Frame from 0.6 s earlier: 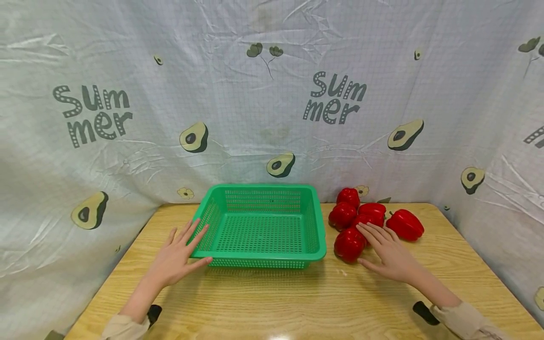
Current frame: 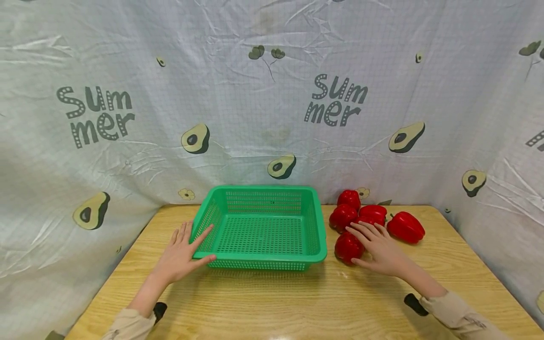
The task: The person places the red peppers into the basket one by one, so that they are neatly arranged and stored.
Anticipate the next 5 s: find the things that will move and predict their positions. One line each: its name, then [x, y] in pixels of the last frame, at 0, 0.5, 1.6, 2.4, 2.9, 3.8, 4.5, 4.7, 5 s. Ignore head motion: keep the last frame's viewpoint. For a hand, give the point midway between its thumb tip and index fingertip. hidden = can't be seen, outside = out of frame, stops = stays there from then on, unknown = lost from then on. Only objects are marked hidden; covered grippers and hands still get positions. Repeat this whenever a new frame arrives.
red bell pepper: [349, 247] [349, 249] [350, 251] [349, 247] [345, 238] [329, 215] [312, 200] [307, 199] [303, 202]
right hand: [345, 244] [338, 250] [340, 254] [338, 247] [335, 238] [320, 216] [305, 199] [300, 198] [294, 199]

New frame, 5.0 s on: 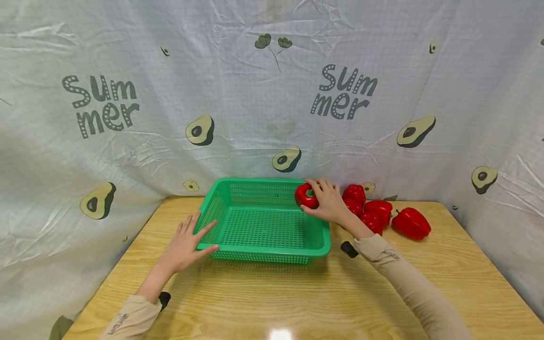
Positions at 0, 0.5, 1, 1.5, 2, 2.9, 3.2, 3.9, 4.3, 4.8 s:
red bell pepper: [308, 196] [304, 199] [302, 201] [299, 206] stops
right hand: [299, 193] [296, 198] [294, 200] [293, 204] [293, 203] [322, 214] [344, 220] [365, 224] [367, 230] [368, 233]

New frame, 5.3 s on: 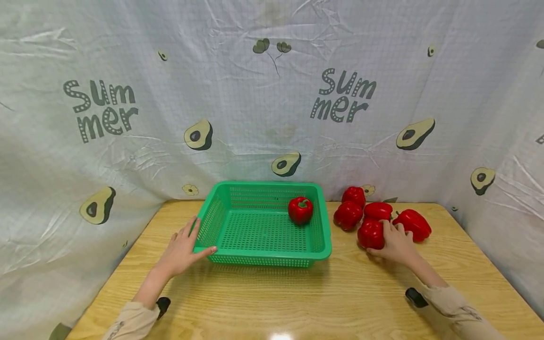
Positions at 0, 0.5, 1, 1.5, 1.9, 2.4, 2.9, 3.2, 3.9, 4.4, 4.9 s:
red bell pepper: [371, 234] [369, 236] [369, 236] [368, 238] [363, 239] [355, 235] [342, 221] [330, 218] [309, 218] [304, 220] [302, 223]
right hand: [371, 238] [368, 236] [368, 235] [365, 236] [357, 236] [349, 228] [335, 213] [324, 215] [298, 218] [292, 222] [292, 227]

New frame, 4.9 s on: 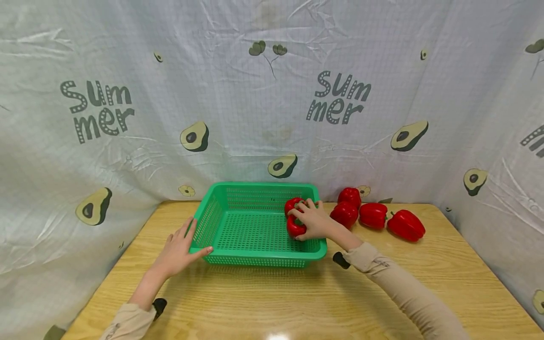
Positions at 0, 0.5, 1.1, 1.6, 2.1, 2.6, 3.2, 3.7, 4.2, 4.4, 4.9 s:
right hand: [288, 227] [288, 229] [288, 231] [288, 231] [287, 228] [302, 229] [329, 232] [354, 225] [352, 218] [346, 217] [336, 220]

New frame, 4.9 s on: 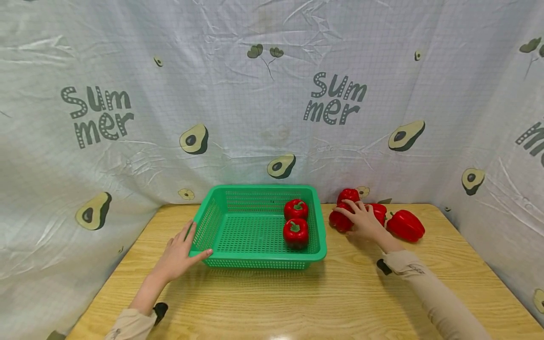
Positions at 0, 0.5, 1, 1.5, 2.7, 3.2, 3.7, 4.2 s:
red bell pepper: [343, 218] [346, 221] [350, 222] [352, 224] [346, 223] [338, 216] [330, 206] [313, 196]
right hand: [336, 221] [339, 223] [341, 225] [342, 226] [341, 227] [335, 221] [320, 206] [302, 198]

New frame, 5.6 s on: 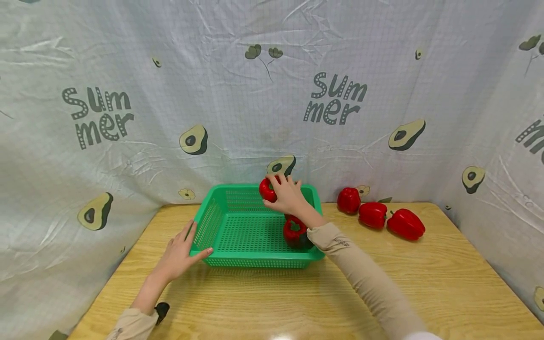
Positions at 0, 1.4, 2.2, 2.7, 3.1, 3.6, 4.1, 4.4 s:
red bell pepper: [272, 189] [271, 209] stops
right hand: [261, 187] [258, 210] [262, 211] [265, 206] [273, 204] [290, 213] [329, 220] [356, 220]

